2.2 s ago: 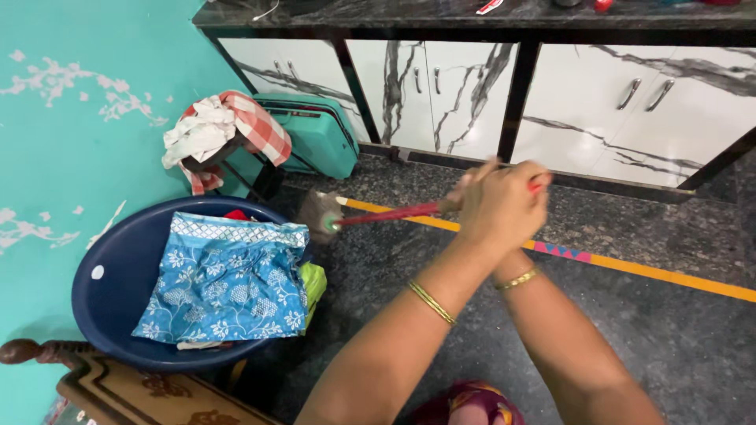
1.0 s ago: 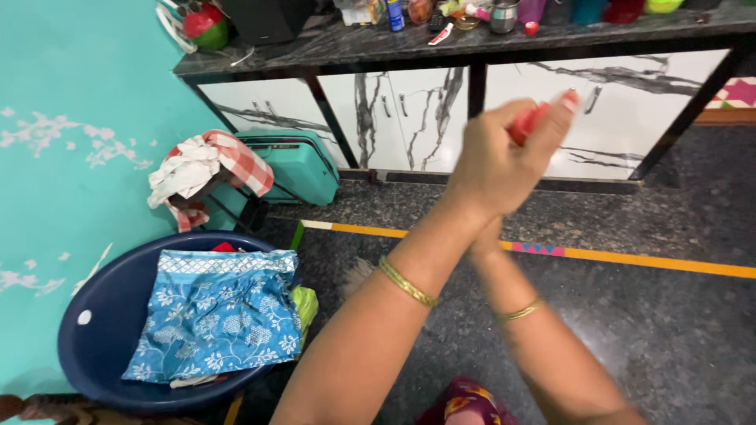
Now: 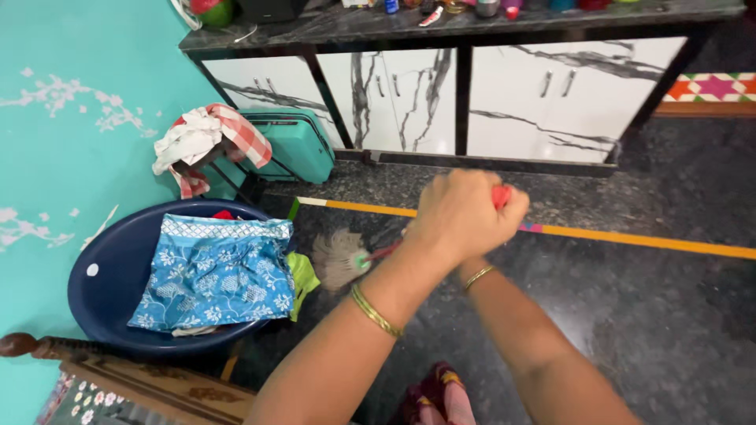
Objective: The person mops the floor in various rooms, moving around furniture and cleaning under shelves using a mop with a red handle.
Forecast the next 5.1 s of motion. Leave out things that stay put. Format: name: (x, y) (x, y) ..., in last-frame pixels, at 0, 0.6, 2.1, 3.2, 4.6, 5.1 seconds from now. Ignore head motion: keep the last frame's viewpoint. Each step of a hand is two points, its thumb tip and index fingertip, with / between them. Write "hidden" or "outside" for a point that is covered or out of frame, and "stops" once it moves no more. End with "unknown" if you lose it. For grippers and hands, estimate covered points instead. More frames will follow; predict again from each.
string mop with red handle: (387, 250) (645, 299) (421, 382) outside outside outside
left hand: (513, 193)/(489, 209) outside/(715, 280) (497, 301)/(467, 299) outside unknown
right hand: (436, 209)/(419, 215) (603, 276)/(604, 272) (367, 346)/(366, 332) (453, 373)/(468, 390) outside outside

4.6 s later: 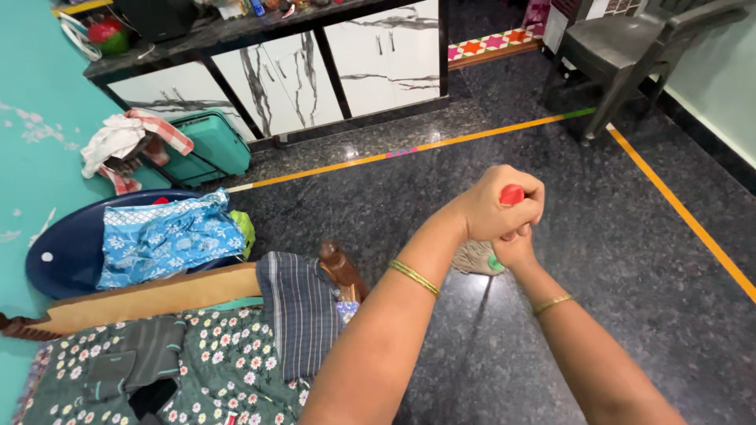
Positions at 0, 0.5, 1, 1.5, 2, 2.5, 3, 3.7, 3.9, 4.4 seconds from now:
string mop with red handle: (501, 242) (453, 262) (425, 255) (527, 253) (465, 332) outside outside (548, 412) (541, 415) (712, 420)
left hand: (538, 208)/(531, 221) (462, 205)/(459, 229) (453, 176)/(454, 199) (530, 184)/(535, 204) (417, 301)/(430, 326) (504, 396)/(495, 403) (656, 409)/(628, 394) outside outside outside
right hand: (490, 225)/(497, 210) (419, 245)/(427, 246) (400, 254)/(408, 258) (501, 247)/(511, 252) (437, 308)/(445, 307) (398, 405)/(391, 366) (438, 393)/(443, 386) (468, 359)/(473, 342) (494, 341)/(494, 317) (655, 357)/(651, 336)

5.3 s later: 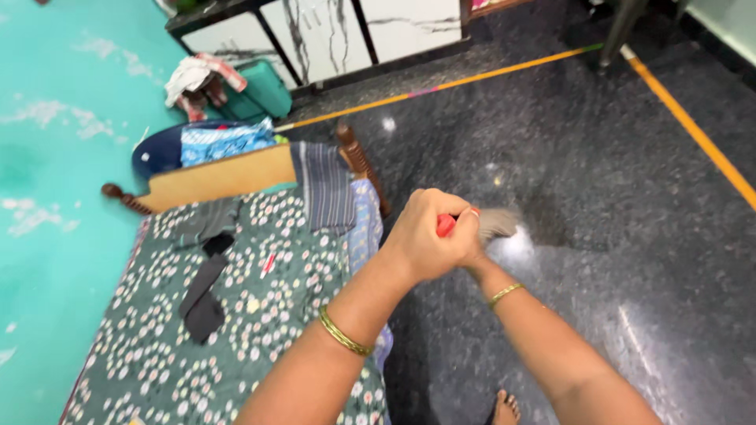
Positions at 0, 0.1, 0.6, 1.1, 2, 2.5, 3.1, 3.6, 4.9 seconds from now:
string mop with red handle: (470, 227) (445, 241) (463, 295) (469, 304) (504, 311) (537, 294) (554, 295) (568, 309) (545, 285)
left hand: (470, 216)/(458, 230) (456, 231)/(439, 246) (524, 194)/(502, 204) (537, 164)/(516, 178) (599, 282)/(586, 282) (572, 198)/(560, 216) (626, 339)/(603, 339) outside/(635, 347) (665, 247)/(616, 288)
right hand: (437, 228)/(435, 221) (413, 240)/(412, 234) (411, 295)/(412, 291) (438, 294)/(449, 303) (470, 275)/(472, 255) (500, 274)/(515, 286) (552, 286)/(541, 274) (538, 281)/(529, 274) (516, 271)/(520, 249)

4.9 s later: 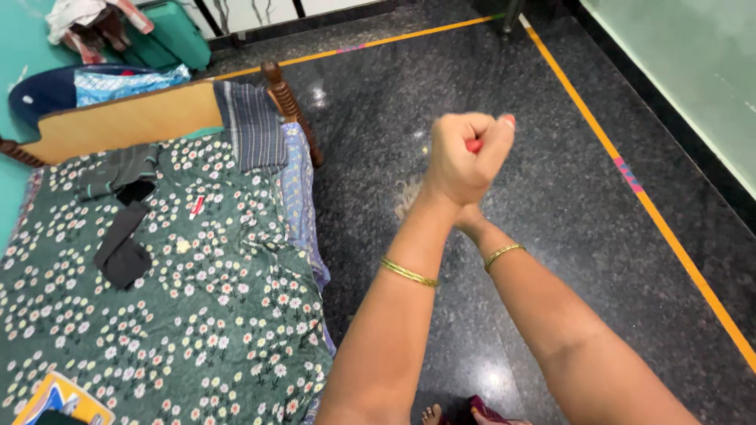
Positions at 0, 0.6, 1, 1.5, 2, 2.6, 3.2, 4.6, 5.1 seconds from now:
string mop with red handle: (443, 191) (445, 189) (451, 176) (512, 187) (531, 197) (525, 209) (524, 216) (491, 298) outside
left hand: (509, 120)/(479, 161) (459, 131)/(441, 160) (461, 82)/(460, 98) (526, 41)/(513, 68) (555, 22)/(527, 56) (620, 142)/(575, 169) (593, 238)/(569, 259) (536, 338)/(545, 385) outside
right hand: (427, 195)/(431, 176) (417, 193)/(423, 174) (432, 178)/(442, 185) (488, 188)/(497, 202) (506, 195)/(520, 214) (498, 187)/(500, 178) (502, 223)/(495, 210) (435, 286)/(438, 278) outside

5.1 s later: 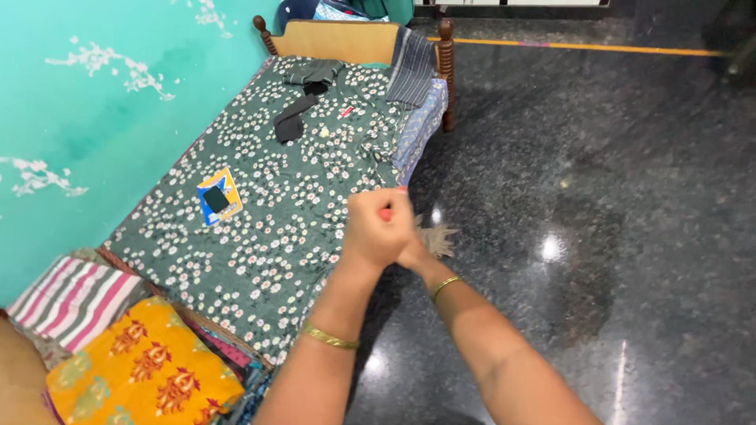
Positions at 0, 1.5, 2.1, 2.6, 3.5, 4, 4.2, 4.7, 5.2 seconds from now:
string mop with red handle: (413, 236) (568, 298) (412, 293) (400, 313) (668, 383) (512, 352) (466, 343) (424, 418) (419, 412)
left hand: (402, 189)/(398, 212) (556, 193)/(533, 244) (433, 273)/(424, 304) (432, 247)/(424, 257) outside (641, 354)/(620, 399) (542, 352)/(532, 392) (484, 387)/(488, 419) (410, 306)/(415, 354)
right hand: (378, 235)/(380, 239) (535, 274)/(545, 288) (397, 265)/(380, 272) (367, 290)/(376, 262) (573, 343)/(593, 351) (482, 320)/(475, 327) (445, 318)/(435, 333) (406, 371)/(400, 395) (378, 409)/(372, 394)

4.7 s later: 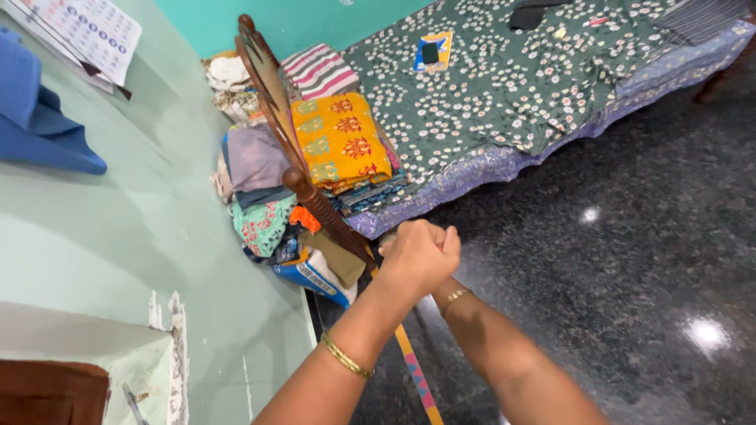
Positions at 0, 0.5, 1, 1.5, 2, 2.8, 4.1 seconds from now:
string mop with red handle: (408, 246) (406, 231) (424, 230) (454, 246) (520, 293) (385, 287) (357, 329)
left hand: (453, 231)/(442, 253) (435, 107)/(421, 147) (434, 146)/(414, 177) (481, 169)/(458, 195) (521, 213)/(494, 236) (452, 247)/(443, 278) (324, 286)/(309, 318)
right hand: (420, 230)/(405, 240) (386, 238)/(390, 232) (396, 231)/(390, 204) (432, 247)/(443, 252) (498, 280)/(510, 292) (399, 272)/(393, 275) (352, 300)/(359, 301)

